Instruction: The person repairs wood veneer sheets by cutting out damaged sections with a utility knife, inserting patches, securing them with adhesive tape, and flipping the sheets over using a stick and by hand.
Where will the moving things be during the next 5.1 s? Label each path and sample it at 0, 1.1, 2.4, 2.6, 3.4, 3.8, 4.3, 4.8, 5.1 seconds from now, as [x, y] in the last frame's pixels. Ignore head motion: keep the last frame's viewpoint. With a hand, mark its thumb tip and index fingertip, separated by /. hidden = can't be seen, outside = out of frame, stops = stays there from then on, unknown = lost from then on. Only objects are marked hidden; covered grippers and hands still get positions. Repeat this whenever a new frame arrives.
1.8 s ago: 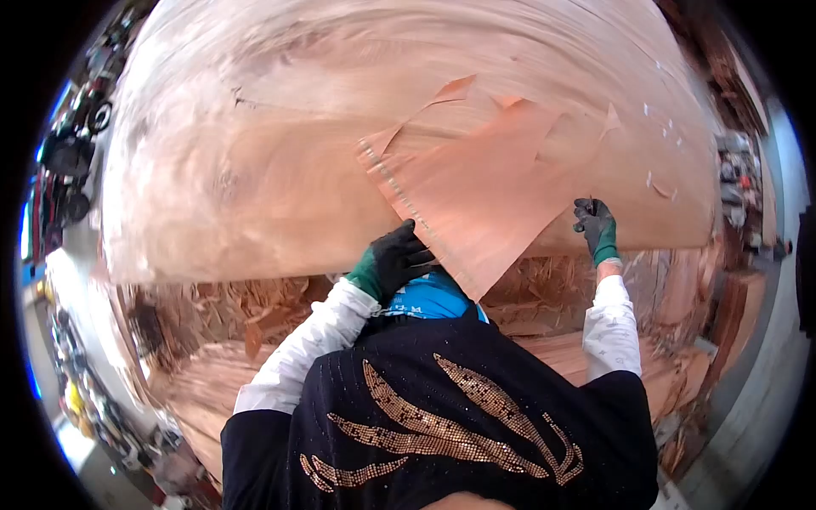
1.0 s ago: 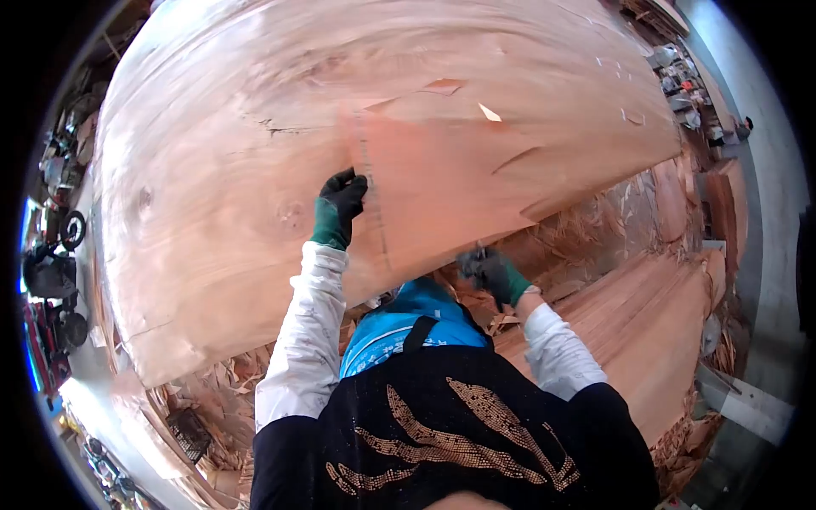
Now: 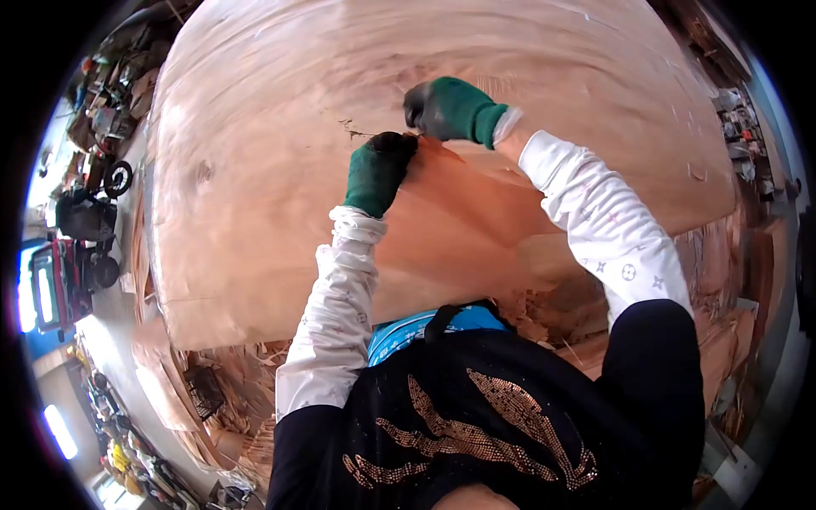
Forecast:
large reddish veneer offcut: [462, 210] [349, 168] [363, 172] stops
utility knife: [427, 121] [412, 148] [305, 109] [314, 118] [454, 131] [331, 101] [365, 105] [472, 156] [427, 123]
left hand: [411, 147]/[406, 147] [281, 102]/[279, 103] [298, 120]/[291, 102] [298, 121]/[293, 103] [341, 127]/[335, 114] stops
right hand: [425, 117]/[417, 113] [410, 155]/[403, 135] [305, 114]/[306, 110] [318, 127]/[315, 123] [446, 139]/[439, 138] [331, 105]/[320, 105] [361, 107]/[358, 107] [469, 160]/[464, 148] [411, 134]/[416, 120]

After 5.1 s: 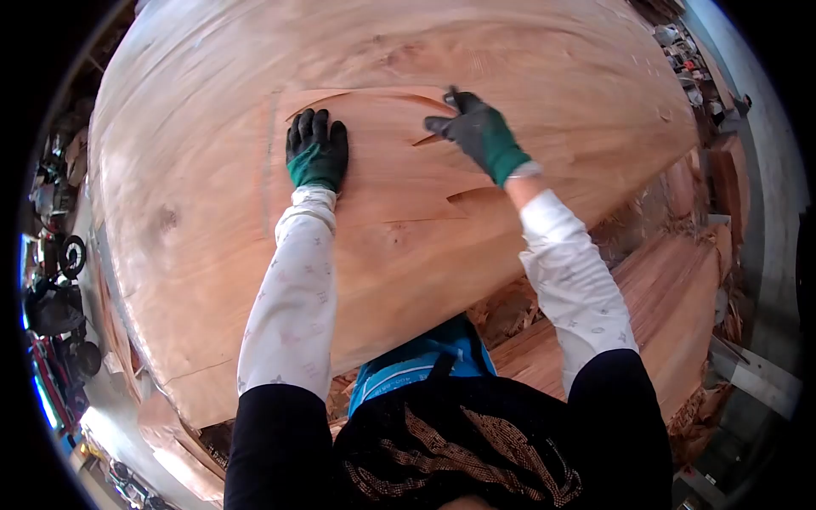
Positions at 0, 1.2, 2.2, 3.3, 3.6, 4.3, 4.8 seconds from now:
large reddish veneer offcut: [379, 166] [279, 301] [235, 353] [191, 279] [191, 271] stops
utility knife: [459, 102] [383, 147] [212, 291] [163, 217] [177, 213] [169, 200] [181, 187]
oval veneer patch: [383, 108] [349, 122] [389, 105] stops
small veneer patch: hidden hidden [183, 318] [167, 230] [166, 207] [162, 206] [174, 202]
left hand: [339, 126]/[325, 112] [228, 326]/[206, 322] [216, 353]/[192, 338] [169, 238]/[167, 226] [172, 238]/[168, 225] [171, 238]/[162, 218] [170, 244]/[164, 227]
right hand: [444, 117]/[442, 100] [375, 149]/[379, 129] [213, 288]/[212, 282] [165, 218]/[162, 214] [179, 210]/[176, 210] [168, 200]/[170, 195] [180, 192]/[184, 182]

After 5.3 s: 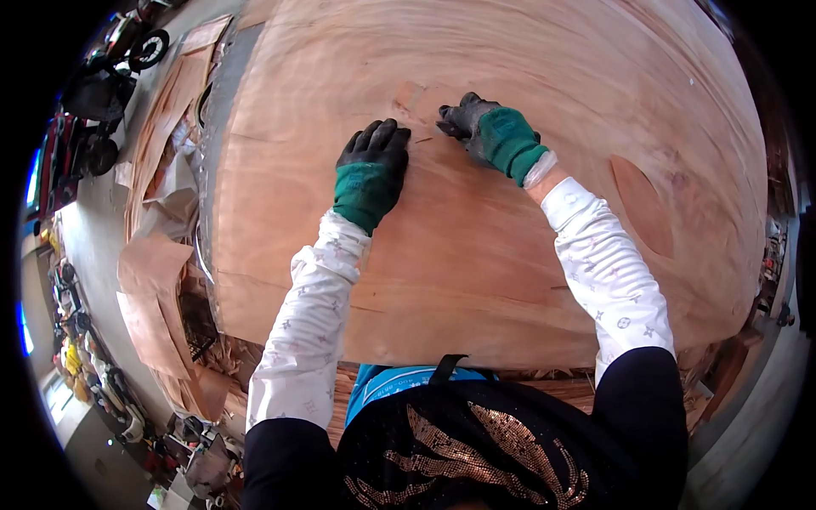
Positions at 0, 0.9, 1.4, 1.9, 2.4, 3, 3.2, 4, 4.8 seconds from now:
utility knife: [453, 122] [440, 92] [412, 98] [430, 114] [445, 117] [452, 83] [442, 82] [463, 121] [454, 110]
left hand: [400, 154]/[406, 132] [415, 139]/[416, 109] [395, 89]/[372, 69] [392, 88]/[373, 69] [425, 132]/[427, 107] [424, 132]/[427, 108] [422, 132]/[423, 107] [425, 133]/[429, 109] [428, 137]/[430, 113]
right hand: [465, 135]/[454, 120] [432, 104]/[428, 87] [418, 102]/[412, 93] [440, 118]/[433, 113] [455, 118]/[448, 112] [435, 82]/[414, 81] [416, 92]/[406, 92] [476, 125]/[466, 118] [473, 118]/[454, 106]

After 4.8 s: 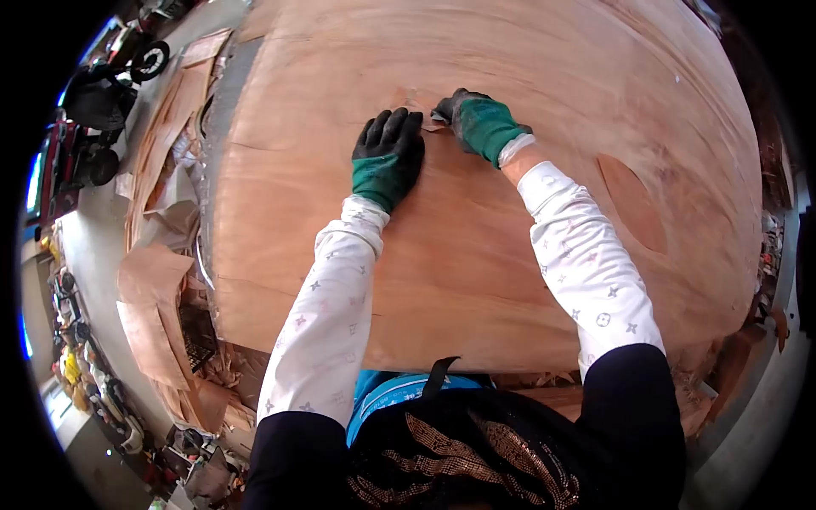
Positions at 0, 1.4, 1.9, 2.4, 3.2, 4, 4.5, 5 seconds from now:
utility knife: [442, 116] [309, 225] [136, 295] [174, 229] [190, 139] outside [183, 265] [407, 183]
white tape strip: hidden [204, 266] [109, 309] [118, 268] [146, 160] [191, 40] [115, 276] [286, 232]
left hand: [418, 142]/[420, 120] [196, 249]/[202, 244] [98, 309]/[98, 301] [141, 251]/[140, 228] [178, 155]/[185, 152] [209, 136]/[202, 121] [174, 266]/[181, 243] [287, 255]/[298, 242]
right hand: [461, 124]/[442, 113] [305, 226]/[297, 216] [132, 311]/[137, 297] [168, 224]/[172, 220] [185, 139]/[192, 131] outside [177, 263]/[176, 247] [381, 188]/[377, 172]

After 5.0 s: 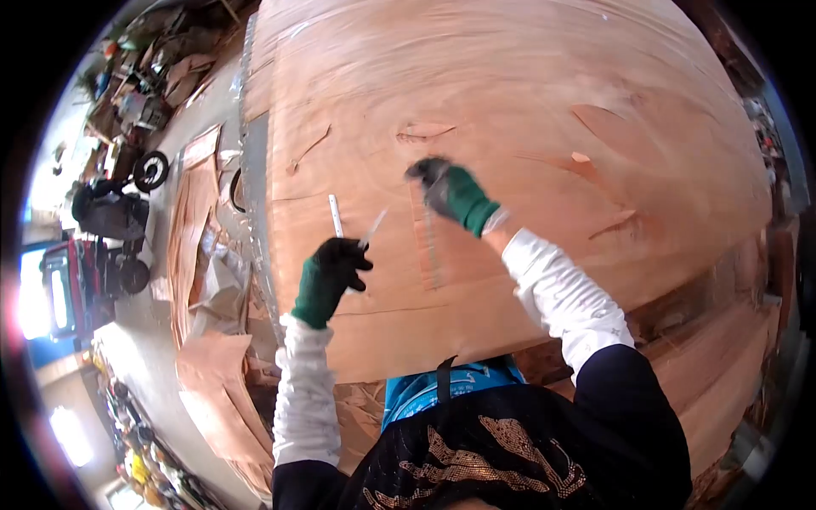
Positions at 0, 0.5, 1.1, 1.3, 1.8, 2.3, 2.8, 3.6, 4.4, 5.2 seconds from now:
utility knife: [431, 178] [491, 142] [498, 144] [507, 147] [502, 148] [499, 151] [498, 151] [483, 138] [466, 145] [626, 147]
oval veneer patch: [612, 133] [612, 133] [612, 133] [612, 133] [612, 133] [612, 133] [612, 133] [612, 133] [612, 133] [635, 136]
white tape strip: [351, 229] [371, 209] [396, 196] [396, 194] [398, 198] [396, 199] [400, 203] [351, 209] [332, 172] [568, 151]
left hand: [353, 257]/[359, 246] [375, 171]/[376, 167] [404, 142]/[406, 138] [405, 138]/[407, 138] [409, 140]/[411, 136] [404, 137]/[405, 132] [415, 141]/[412, 135] [361, 174]/[362, 176] [333, 163]/[331, 171] [582, 120]/[573, 123]
right hand: [413, 189]/[405, 178] [443, 146]/[436, 131] [462, 131]/[453, 115] [470, 132]/[461, 113] [456, 141]/[443, 122] [449, 149]/[438, 131] [446, 147]/[436, 130] [432, 149]/[417, 138] [410, 153]/[399, 142] [592, 133]/[587, 123]

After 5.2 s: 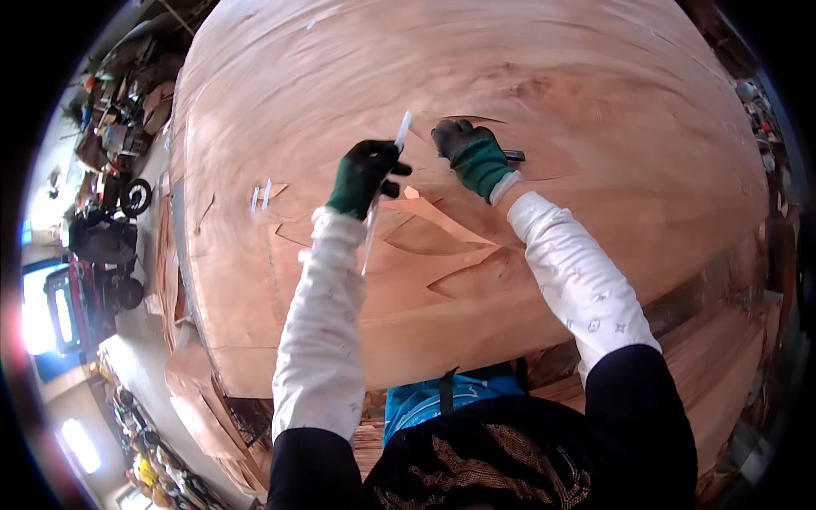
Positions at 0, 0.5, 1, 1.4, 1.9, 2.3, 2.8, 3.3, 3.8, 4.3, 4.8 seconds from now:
utility knife: [506, 156] [486, 142] [583, 164] [621, 228] [588, 184] [579, 177] [552, 222] [440, 264] [429, 489] outside outside
white tape strip: [380, 191] [372, 203] [501, 220] [548, 230] [495, 180] [473, 180] hidden hidden hidden hidden hidden
left hand: [392, 149]/[394, 151] [386, 154]/[383, 163] [520, 190]/[521, 184] [579, 188]/[570, 180] [518, 143]/[512, 148] [480, 165]/[479, 169] [431, 178]/[422, 178] [281, 376]/[293, 373] [315, 412]/[324, 401] [265, 442]/[275, 430] [218, 436]/[228, 424]
right hand: [453, 148]/[443, 137] [426, 147]/[417, 135] [561, 145]/[555, 128] [581, 197]/[583, 175] [542, 154]/[541, 138] [528, 156]/[521, 138] [494, 200]/[482, 178] [429, 263]/[414, 234] [417, 486]/[425, 478] outside outside

